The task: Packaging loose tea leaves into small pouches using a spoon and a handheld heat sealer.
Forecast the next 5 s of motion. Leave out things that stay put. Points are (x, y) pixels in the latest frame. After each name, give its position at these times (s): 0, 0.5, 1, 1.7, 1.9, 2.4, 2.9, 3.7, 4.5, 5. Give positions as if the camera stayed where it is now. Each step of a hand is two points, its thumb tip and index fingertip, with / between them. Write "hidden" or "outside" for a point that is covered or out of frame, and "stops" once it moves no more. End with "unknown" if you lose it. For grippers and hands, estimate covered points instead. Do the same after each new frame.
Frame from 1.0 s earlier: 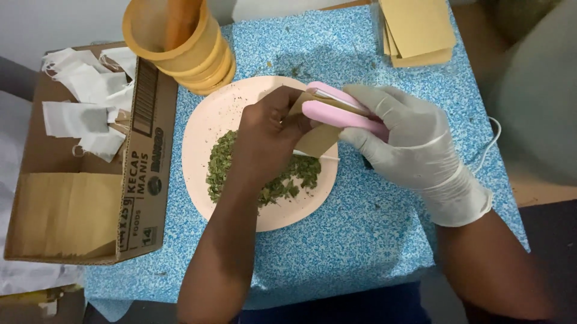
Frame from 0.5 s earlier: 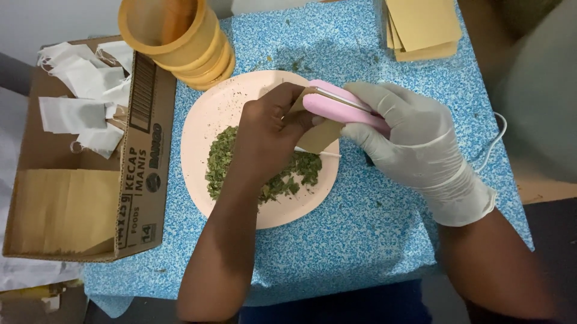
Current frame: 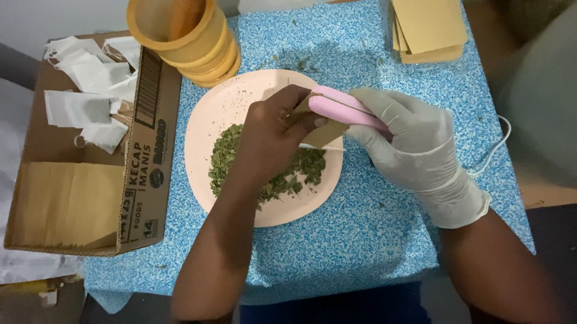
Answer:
pink handheld heat sealer: (349, 109) (348, 110) (344, 113) (335, 118) (332, 119) stops
brown paper pouch: (321, 123) (304, 114) (300, 113) (295, 114) (292, 115) stops
left hand: (319, 117)/(319, 104) (239, 125)/(236, 111) (244, 132)/(244, 125) (240, 129)/(238, 123) (238, 129)/(237, 124) (239, 129)/(240, 124) stops
right hand: (348, 124)/(354, 90) (352, 119)/(358, 92) (348, 112)/(348, 98) (339, 121)/(346, 97) (337, 128)/(346, 98) (335, 125)/(344, 99) (332, 127)/(343, 101) stops

